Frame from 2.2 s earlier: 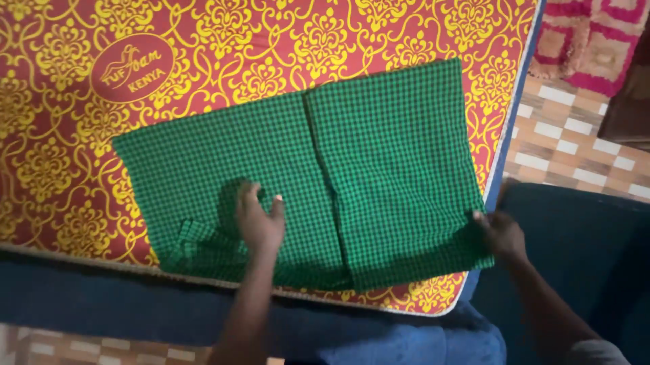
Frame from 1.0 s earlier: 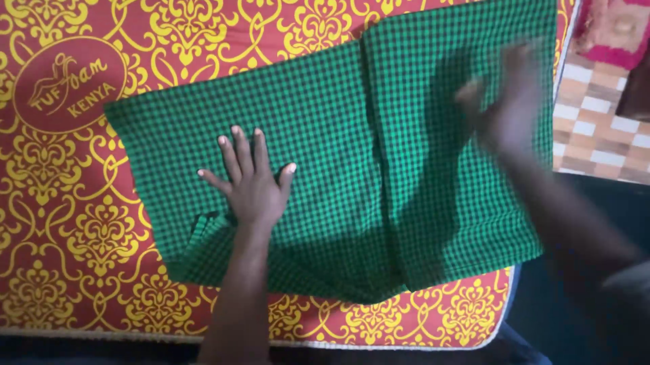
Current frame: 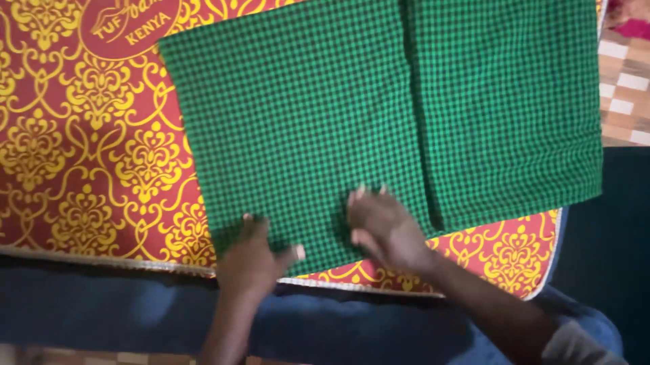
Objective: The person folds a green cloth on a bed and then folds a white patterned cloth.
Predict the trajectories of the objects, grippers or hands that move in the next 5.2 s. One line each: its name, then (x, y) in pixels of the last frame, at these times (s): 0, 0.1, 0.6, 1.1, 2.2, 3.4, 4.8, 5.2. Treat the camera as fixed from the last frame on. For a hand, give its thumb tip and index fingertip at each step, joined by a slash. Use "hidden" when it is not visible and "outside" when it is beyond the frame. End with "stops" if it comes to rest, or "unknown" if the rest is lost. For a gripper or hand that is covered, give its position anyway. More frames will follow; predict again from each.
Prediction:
green checked cloth: (386, 127) (381, 126) (371, 122) (366, 103) (386, 103) (337, 101) (313, 68) (295, 61)
left hand: (299, 252)/(260, 217) (269, 205)/(231, 181) (187, 58)/(151, 52) (165, 29)/(139, 34) (493, 177)/(469, 132) (457, 228)/(451, 231) (246, 162)/(211, 160) (190, 34)/(182, 68)
right hand: (353, 240)/(348, 216) (355, 173)/(367, 138) (323, 180)/(329, 138) (314, 151)/(328, 108) (591, 135)/(592, 139) (454, 158)/(461, 146) (416, 124)/(424, 132) (412, 17)/(395, 57)

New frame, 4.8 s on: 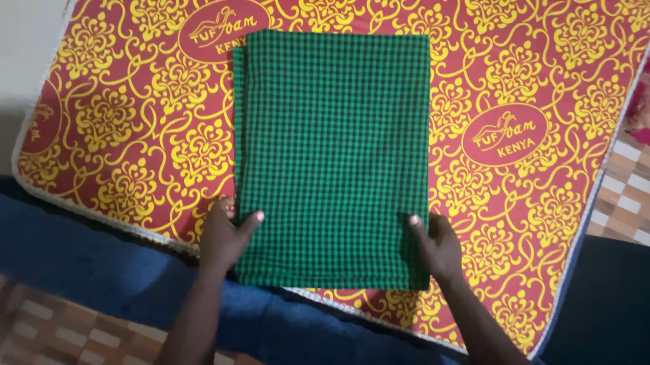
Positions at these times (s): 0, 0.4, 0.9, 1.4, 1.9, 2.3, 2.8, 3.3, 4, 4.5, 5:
green checked cloth: (333, 160) (320, 147) (335, 104) (344, 105) (360, 96) (360, 96) (354, 124) (358, 197) (359, 169) stops
left hand: (261, 215)/(233, 203) (243, 101)/(230, 121) (262, 32)/(249, 25) (267, 41)/(255, 43) (353, 80)/(338, 43) (285, 168)/(298, 143) (274, 190)/(303, 175) (276, 224)/(282, 212) (288, 182)/(264, 172) (360, 160)/(352, 126) (319, 134)/(296, 99)
right hand: (414, 216)/(422, 220) (430, 123)/(411, 146) (422, 86)/(445, 92) (383, 82)/(413, 48) (379, 87)/(409, 51) (417, 198)/(418, 168) (409, 211)/(401, 176) (453, 225)/(446, 222) (438, 191)/(455, 182) (354, 202)/(373, 161) (403, 155)/(440, 111)

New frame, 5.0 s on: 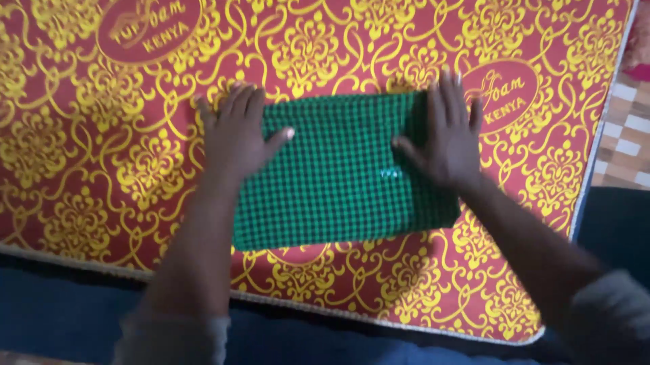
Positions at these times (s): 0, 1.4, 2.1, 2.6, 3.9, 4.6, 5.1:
green checked cloth: (343, 170) (343, 170) (348, 131) (349, 131) (341, 143) stops
left hand: (291, 129)/(258, 88) (282, 209)/(277, 204) (280, 202)/(291, 181) (310, 214)/(294, 187) (335, 181)/(301, 147) stops
right hand: (395, 141)/(435, 83) (432, 197)/(439, 188) (451, 191)/(433, 181) (384, 155)/(395, 122) (462, 94)/(457, 116) (449, 67)/(427, 83) (461, 46)/(466, 57)

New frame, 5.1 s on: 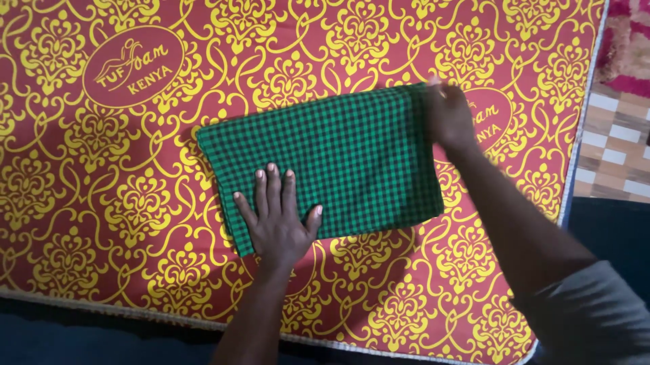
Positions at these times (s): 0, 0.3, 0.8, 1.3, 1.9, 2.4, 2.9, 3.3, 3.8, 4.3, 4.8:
green checked cloth: (323, 165) (321, 168) (337, 159) (346, 193) (419, 306) outside outside outside outside hidden outside
left hand: (317, 203)/(287, 172) (318, 204)/(288, 172) (328, 195)/(299, 160) (304, 267)/(312, 259) (347, 288)/(332, 274) outside outside outside unknown
right hand: (435, 73)/(443, 82) (358, 159)/(383, 113) (421, 175)/(429, 168) (412, 258)/(400, 248) outside outside outside outside outside unknown

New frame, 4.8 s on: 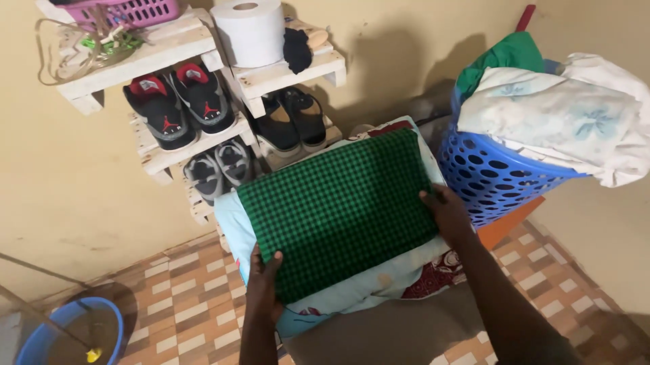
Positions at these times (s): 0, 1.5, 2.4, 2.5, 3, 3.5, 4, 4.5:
green checked cloth: (340, 213) (237, 221) (237, 221) (237, 221) (237, 221) hidden hidden hidden
white cloth with blue flowers: (548, 117) (548, 117) (548, 117) (491, 113) (474, 108) (495, 128) (623, 228) (646, 257)
left hand: (281, 254)/(266, 240) (425, 243)/(393, 222) (478, 143)/(476, 140) (475, 140)/(472, 141) (448, 121)/(459, 123) (482, 128)/(482, 120) (597, 175)/(611, 191) (594, 197)/(624, 213)
right hand: (423, 193)/(425, 187) (461, 288)/(459, 249) (559, 123)/(560, 123) (545, 119)/(552, 128) (497, 157)/(499, 146) (561, 183)/(552, 180) outside outside

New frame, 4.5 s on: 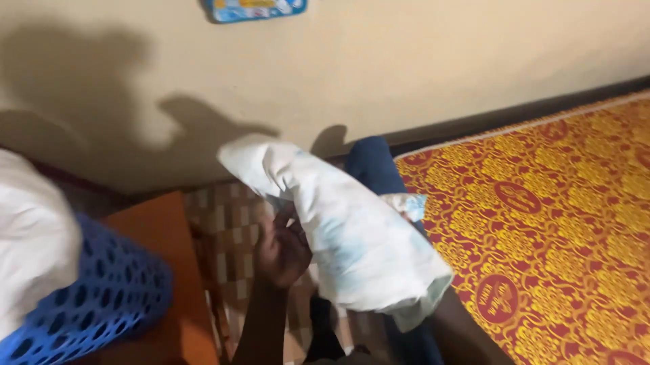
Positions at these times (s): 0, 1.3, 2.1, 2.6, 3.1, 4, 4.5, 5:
white cloth with blue flowers: (340, 233) (462, 317) outside outside outside outside outside outside
left hand: (266, 216)/(295, 204) (414, 247)/(407, 229) (481, 352)/(478, 327) (498, 351)/(501, 346) (519, 349)/(516, 353) outside outside/(603, 358) outside
right hand: (396, 224)/(363, 222) outside outside outside outside outside outside outside

